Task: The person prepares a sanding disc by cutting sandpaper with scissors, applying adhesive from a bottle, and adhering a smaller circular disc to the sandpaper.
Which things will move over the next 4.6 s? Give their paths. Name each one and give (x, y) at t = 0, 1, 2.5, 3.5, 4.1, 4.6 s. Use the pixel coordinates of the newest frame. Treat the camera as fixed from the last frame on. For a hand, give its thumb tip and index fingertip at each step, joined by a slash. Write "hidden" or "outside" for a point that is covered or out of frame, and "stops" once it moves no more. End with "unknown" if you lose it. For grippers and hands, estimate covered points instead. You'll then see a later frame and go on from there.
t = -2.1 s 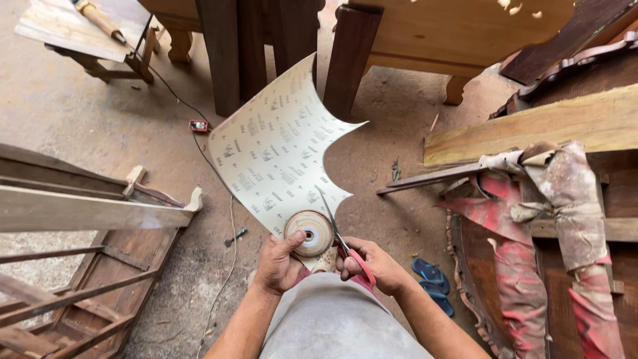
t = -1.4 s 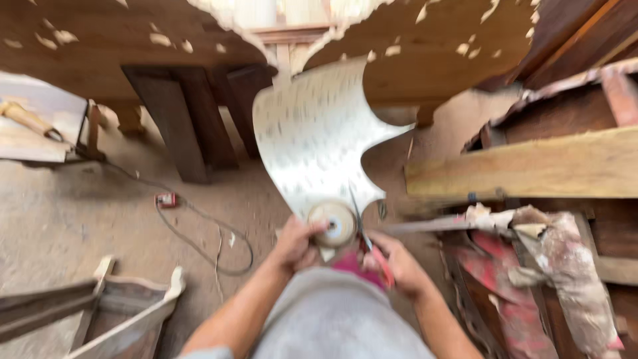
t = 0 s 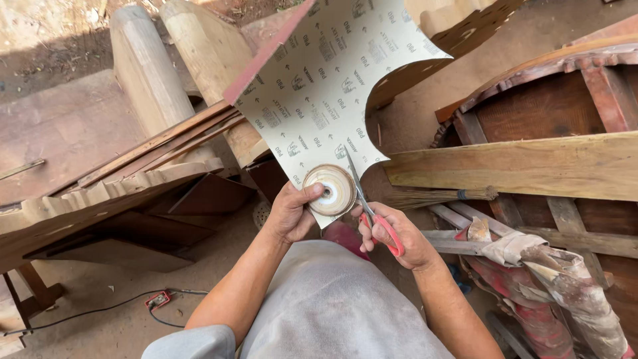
sandpaper sheet: (324, 85) (322, 100) (340, 106) (353, 101) (368, 114) (356, 106)
round sanding disc pad: (328, 190) (331, 192) (328, 198) (326, 200) stops
left hand: (318, 186)/(328, 171) (323, 187)/(332, 174) (320, 193)/(329, 183) (320, 197)/(328, 184) stops

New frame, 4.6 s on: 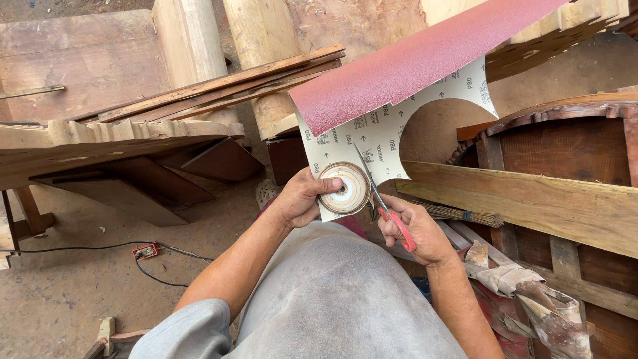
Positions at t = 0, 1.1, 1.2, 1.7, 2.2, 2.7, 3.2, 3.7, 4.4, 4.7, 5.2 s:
red-handled scissors: (381, 201) (379, 198) (378, 198) (375, 199) (369, 196) (366, 195) (363, 195) (365, 197) (374, 206) (369, 206) (360, 200)
sandpaper sheet: (399, 95) (393, 98) (398, 98) (394, 97) (395, 102) (391, 103) (392, 103) (396, 112) (410, 124) (400, 123) (400, 120)
round sanding disc pad: (343, 188) (340, 192) (339, 192) (335, 193) (332, 195) (329, 195) (327, 195) (327, 199) (323, 193) (323, 192) (322, 200)
left hand: (339, 182)/(348, 173) (336, 185)/(346, 178) (335, 185)/(345, 177) (331, 188)/(341, 179) (328, 189)/(337, 178) (326, 189)/(335, 178) (324, 190)/(333, 179) (324, 193)/(334, 183) (323, 185)/(331, 178) (325, 185)/(331, 175) (318, 195)/(327, 181)
right hand: (382, 227)/(372, 196) (384, 220)/(371, 190) (382, 218)/(371, 189) (381, 218)/(372, 188) (377, 215)/(364, 192) (373, 216)/(358, 191) (370, 212)/(364, 201) (370, 212)/(365, 198) (382, 225)/(371, 212) (372, 223)/(363, 203) (373, 214)/(351, 200)

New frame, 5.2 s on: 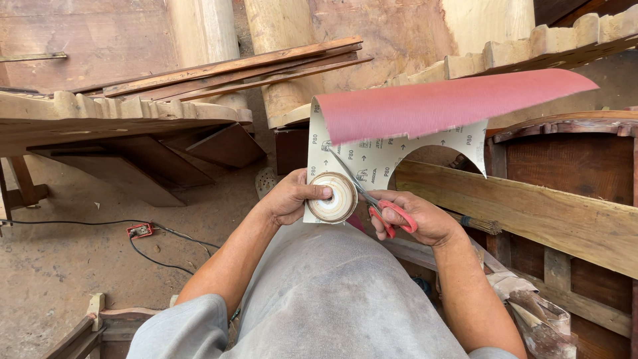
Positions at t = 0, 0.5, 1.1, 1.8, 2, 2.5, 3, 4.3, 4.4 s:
red-handled scissors: (371, 198) (365, 198) (363, 199) (378, 209) (377, 209) (381, 212) (344, 178) (362, 197) (361, 196)
sandpaper sheet: (419, 122) (418, 128) (419, 143) (430, 160) (425, 163) (429, 166) (429, 186) (425, 195) (426, 197)
left hand: (329, 190)/(338, 178) (328, 190)/(335, 178) (328, 191)/(334, 178) (327, 193)/(334, 181) (330, 195)/(335, 182) (330, 195)/(336, 181) (335, 203)/(339, 188) (343, 207)/(347, 193) (342, 209)/(345, 196)
right hand: (385, 214)/(361, 198) (371, 207)/(357, 202) (367, 212)/(353, 201) (373, 218)/(367, 201) (371, 217)/(366, 204) (384, 205)/(371, 199) (412, 196)/(391, 186) (418, 208)/(401, 174) (417, 209)/(401, 174)

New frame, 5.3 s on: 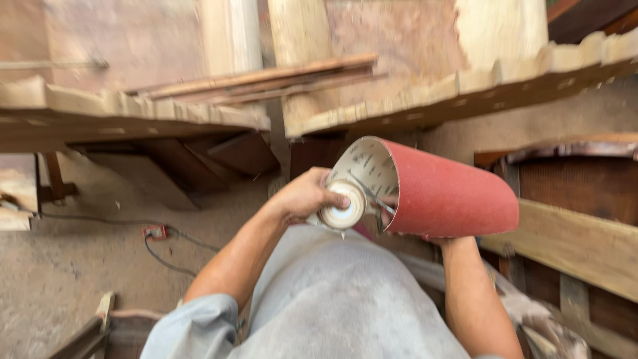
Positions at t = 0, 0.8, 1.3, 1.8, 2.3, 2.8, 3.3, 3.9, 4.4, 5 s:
red-handled scissors: (377, 201) (389, 176) (401, 148) (412, 111) (365, 103) (364, 110) (374, 109) (370, 119) (369, 163) (345, 187)
sandpaper sheet: (429, 191) (440, 137) (430, 125) (392, 106) (342, 95) (348, 102) (349, 103) (352, 117) (359, 127) (356, 117)
round sanding disc pad: (342, 203) (356, 181) (356, 185) (353, 166) (301, 155) (300, 150) (311, 149) (286, 155) (275, 154) (259, 135)
left hand: (349, 204)/(354, 191) (361, 176)/(365, 165) (361, 185)/(362, 158) (338, 178)/(337, 139) (306, 166)/(297, 135) (297, 152)/(296, 135) (301, 148)/(302, 135) (278, 153)/(277, 134) (266, 153)/(266, 131) (248, 131)/(252, 114)
right hand: (404, 233)/(387, 201) (374, 186)/(379, 163) (380, 174)/(392, 156) (366, 140)/(376, 125) (341, 126)/(349, 113) (342, 131)/(344, 115) (350, 135)/(336, 117) (362, 125)/(349, 113) (370, 174)/(347, 158) (369, 207)/(327, 197)

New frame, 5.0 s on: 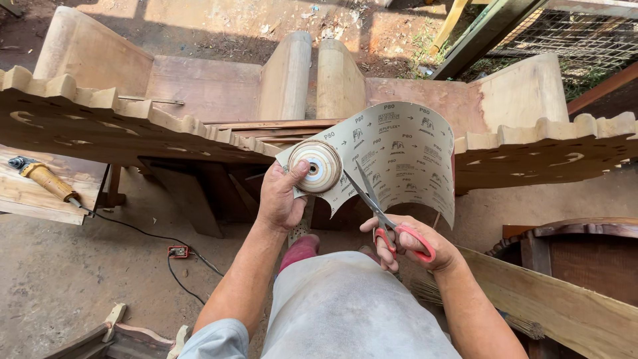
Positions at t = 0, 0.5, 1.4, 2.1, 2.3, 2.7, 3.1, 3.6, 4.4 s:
red-handled scissors: (384, 219) (391, 209) (377, 206) (378, 206) (379, 206) (379, 206) (380, 206) (381, 206) (381, 197)
sandpaper sheet: (399, 160) (428, 169) (421, 167) (426, 177) (426, 177) (425, 178) (427, 175) (429, 181) (430, 181)
round sanding disc pad: (314, 167) (339, 176) (341, 176) (343, 180) (343, 181) (344, 182) (345, 184) (347, 184) (346, 174)
left hand: (306, 162)/(310, 149) (328, 171)/(335, 157) (335, 172)/(338, 159) (339, 174)/(344, 163) (339, 175)/(343, 163) (340, 176)/(344, 164) (342, 178)/(344, 165) (343, 179)/(345, 167) (343, 168)/(347, 156)
right hand: (407, 238)/(365, 228) (417, 221)/(365, 215) (377, 221)/(357, 199) (379, 222)/(360, 199) (378, 223)/(359, 199) (373, 224)/(361, 201) (377, 225)/(363, 200) (377, 225)/(365, 199) (374, 217)/(364, 190)

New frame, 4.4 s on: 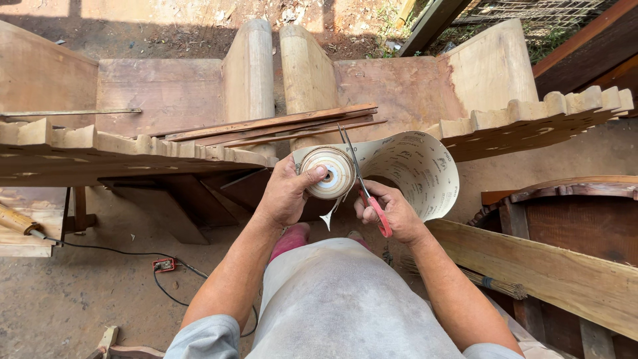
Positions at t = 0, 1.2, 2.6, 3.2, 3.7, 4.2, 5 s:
red-handled scissors: (366, 191) (359, 168) (357, 167) (357, 169) (353, 169) stops
sandpaper sheet: (414, 172) (404, 153) (396, 151) (383, 150) (365, 159) (349, 176) (343, 182)
round sanding disc pad: (327, 174) (322, 145) (315, 147) (315, 150) (315, 154) stops
left hand: (324, 168)/(327, 154) (320, 141)/(325, 127) (317, 143)/(323, 132) (317, 147)/(322, 137) (316, 150)/(322, 140) (317, 153)/(324, 144) (317, 156)/(325, 141)
right hand: (362, 214)/(348, 185) (354, 187)/(346, 157) (355, 187)/(342, 158) (354, 192)/(345, 160) (344, 194)/(360, 141) (346, 199)/(361, 135) (345, 200)/(359, 140)

